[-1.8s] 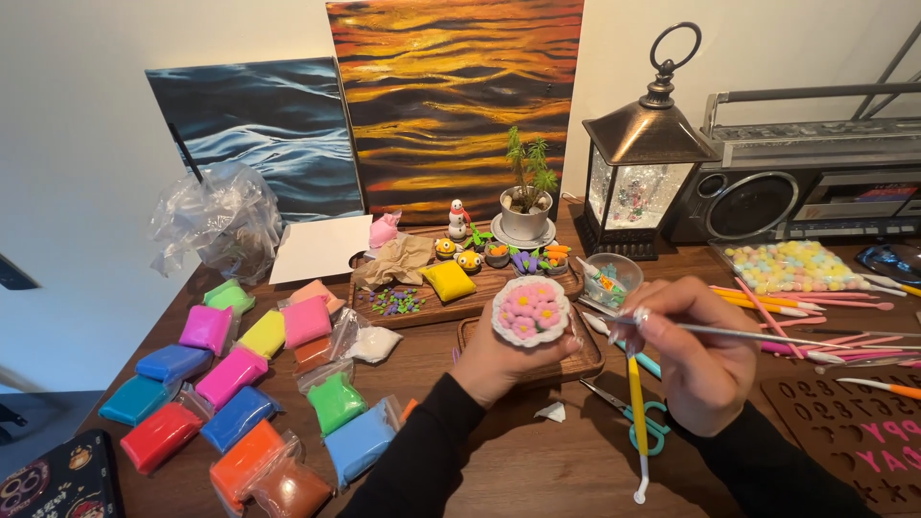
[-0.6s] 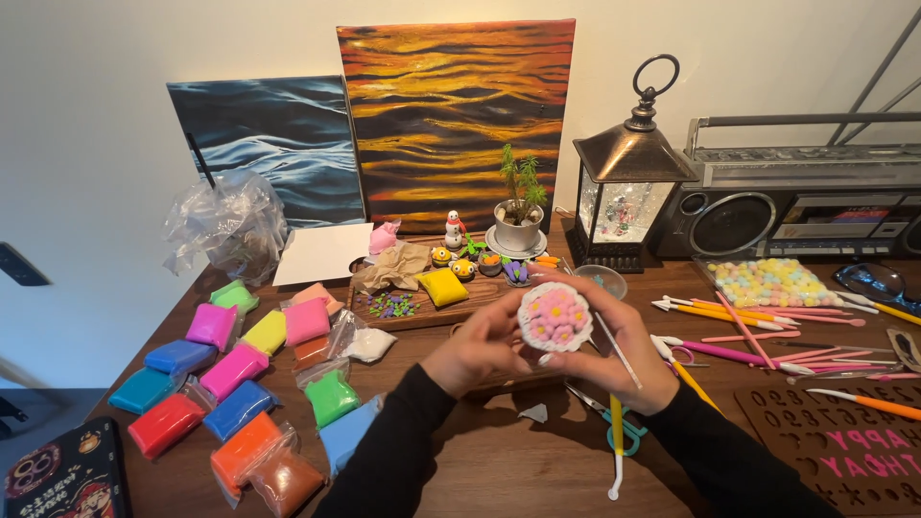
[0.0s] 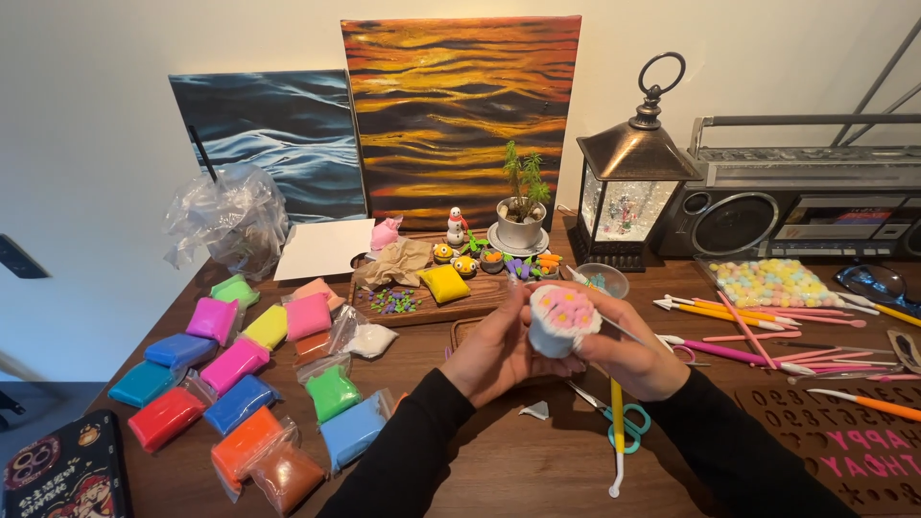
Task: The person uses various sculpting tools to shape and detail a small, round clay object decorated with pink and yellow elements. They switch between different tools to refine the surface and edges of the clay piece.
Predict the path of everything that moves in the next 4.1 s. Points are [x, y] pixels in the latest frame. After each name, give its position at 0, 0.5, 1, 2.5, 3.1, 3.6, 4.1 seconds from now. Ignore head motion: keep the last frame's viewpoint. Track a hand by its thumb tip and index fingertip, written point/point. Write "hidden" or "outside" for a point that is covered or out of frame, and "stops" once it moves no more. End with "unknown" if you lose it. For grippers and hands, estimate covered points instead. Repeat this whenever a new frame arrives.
pale blue clay bouquet with pink flowers: [561, 319] [535, 291] [562, 312] [552, 449] [557, 496] [565, 495] [570, 504]
thin metal needle tool: [622, 329] [642, 320] hidden hidden outside outside outside
left hand: [519, 276]/[578, 313] [518, 295]/[549, 305] [544, 305]/[577, 327] [510, 441]/[562, 420] [495, 498]/[562, 457] [508, 514]/[579, 463] outside/[567, 470]
right hand: [576, 343]/[536, 285] [592, 298]/[550, 272] [566, 316]/[524, 309] [551, 510]/[509, 447] outside outside/[543, 495] outside/[532, 489]

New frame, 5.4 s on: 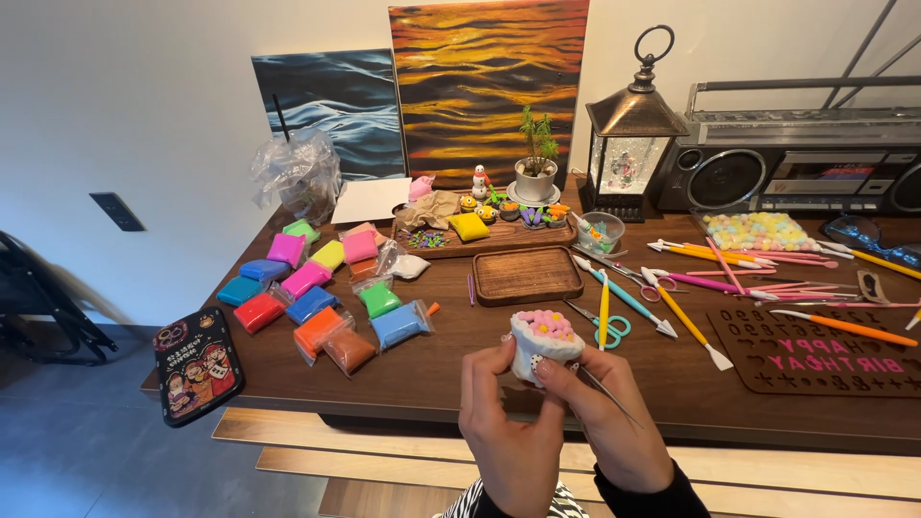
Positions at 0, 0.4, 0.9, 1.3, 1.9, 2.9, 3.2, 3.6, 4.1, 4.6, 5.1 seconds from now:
pale blue clay bouquet with pink flowers: [544, 342] [556, 341] [557, 337] [562, 337] [565, 320] [559, 217] stops
thin metal needle tool: [607, 393] [631, 391] [634, 394] [643, 394] [636, 367] [625, 203] stops
left hand: [550, 366]/[518, 350] [557, 362]/[522, 339] [546, 361]/[528, 344] [555, 361]/[543, 348] [556, 393]/[510, 322] [540, 215]/[573, 229] stops
right hand: [537, 367]/[520, 348] [545, 362]/[513, 333] [551, 355]/[512, 327] [579, 361]/[546, 320] [570, 349]/[552, 323] [611, 207]/[599, 206] [606, 205]/[608, 207] stops

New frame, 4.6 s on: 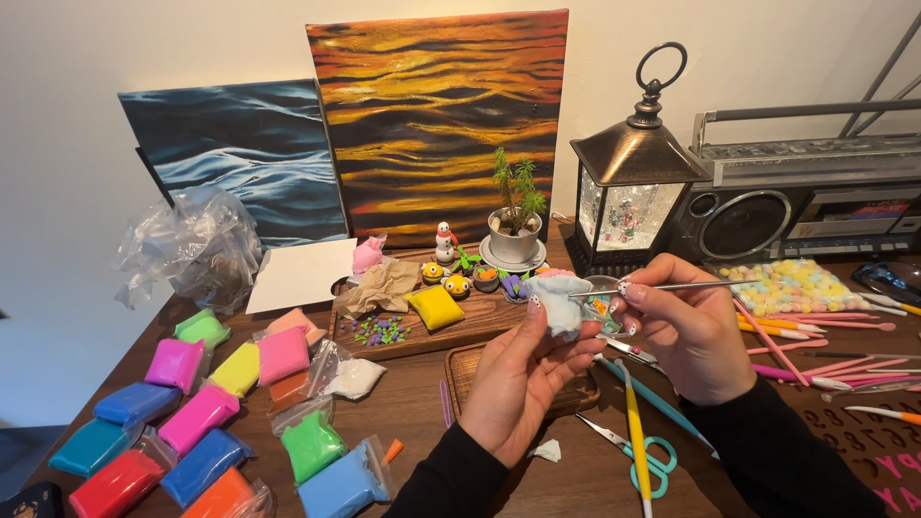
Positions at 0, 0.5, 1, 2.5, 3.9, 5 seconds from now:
pale blue clay bouquet with pink flowers: [557, 302] [558, 303] [554, 302] [567, 303] [563, 315] [579, 333]
thin metal needle tool: [662, 288] [661, 286] [682, 279] [623, 339] [666, 280] [665, 286]
left hand: [539, 305]/[583, 316] [537, 307]/[581, 315] [531, 303]/[577, 312] [580, 343]/[531, 303] [541, 310]/[558, 313] [570, 328]/[566, 344]
right hand: [628, 294]/[630, 294] [628, 292]/[633, 290] [660, 283]/[662, 283] [544, 326]/[526, 311] [640, 288]/[636, 297] [634, 282]/[645, 311]

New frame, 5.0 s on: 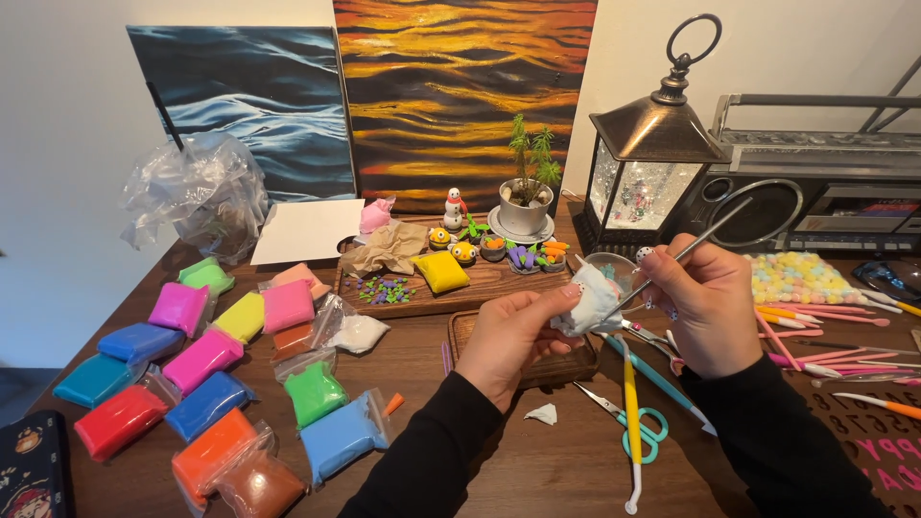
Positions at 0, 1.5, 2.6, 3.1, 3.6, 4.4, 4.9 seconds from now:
pale blue clay bouquet with pink flowers: [587, 301] [580, 307] [550, 257] [547, 247] stops
thin metal needle tool: [676, 259] [682, 263] [608, 251] stops
left hand: [579, 294]/[573, 310] [582, 299]/[557, 317] [526, 262]/[551, 261] [528, 258]/[552, 254] stops
right hand: [646, 253]/[654, 283] [653, 269]/[667, 285] [643, 268]/[637, 266] [637, 267]/[622, 253] [629, 274]/[620, 264] [634, 273]/[629, 263] [635, 273]/[631, 261]

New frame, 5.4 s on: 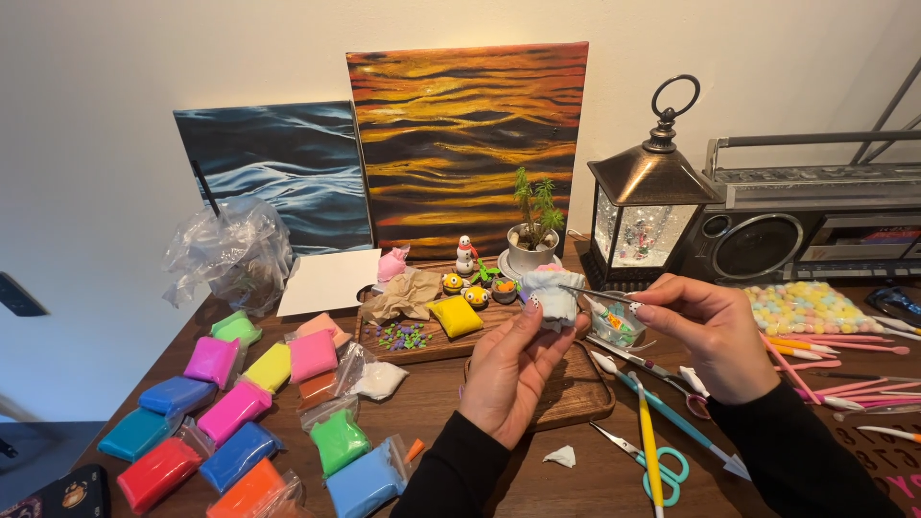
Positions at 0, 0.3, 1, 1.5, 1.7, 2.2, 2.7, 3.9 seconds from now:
thin metal needle tool: [607, 295] [607, 297] [609, 296] [608, 297] [611, 293] [668, 341] [680, 375] hidden
left hand: [537, 306]/[559, 297] [538, 306]/[558, 299] [537, 307]/[560, 296] [539, 307]/[563, 301] [540, 307]/[563, 297] [536, 304]/[544, 302] [543, 313]/[560, 304] [537, 309]/[558, 322]
right hand: [640, 316]/[637, 304] [635, 321]/[637, 312] [645, 307]/[639, 305] [640, 314]/[637, 304] [642, 306]/[638, 304] [695, 361]/[703, 366] [766, 321]/[764, 332] [619, 383]/[641, 379]

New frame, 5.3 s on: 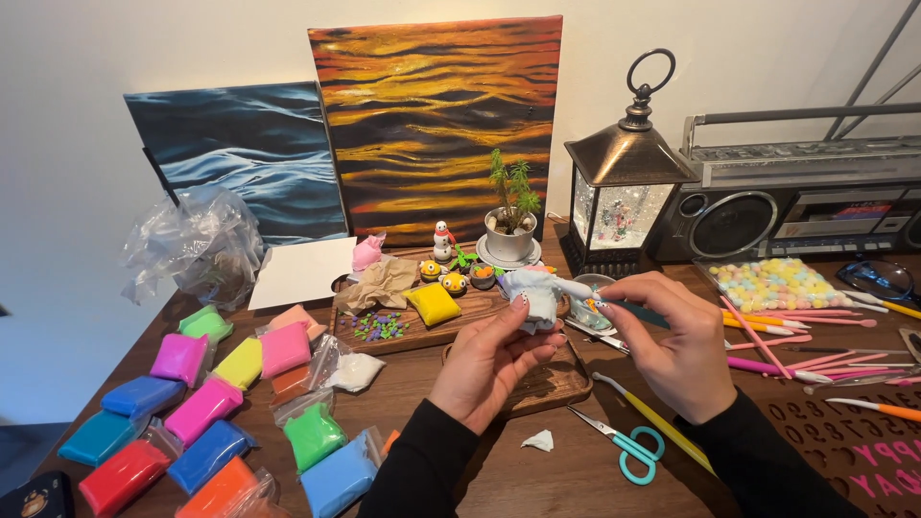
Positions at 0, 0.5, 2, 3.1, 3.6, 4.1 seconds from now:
left hand: [523, 304]/[548, 310] [525, 304]/[550, 313] [527, 304]/[553, 316] [531, 304]/[558, 322] [532, 306]/[564, 323] [533, 319]/[567, 324]

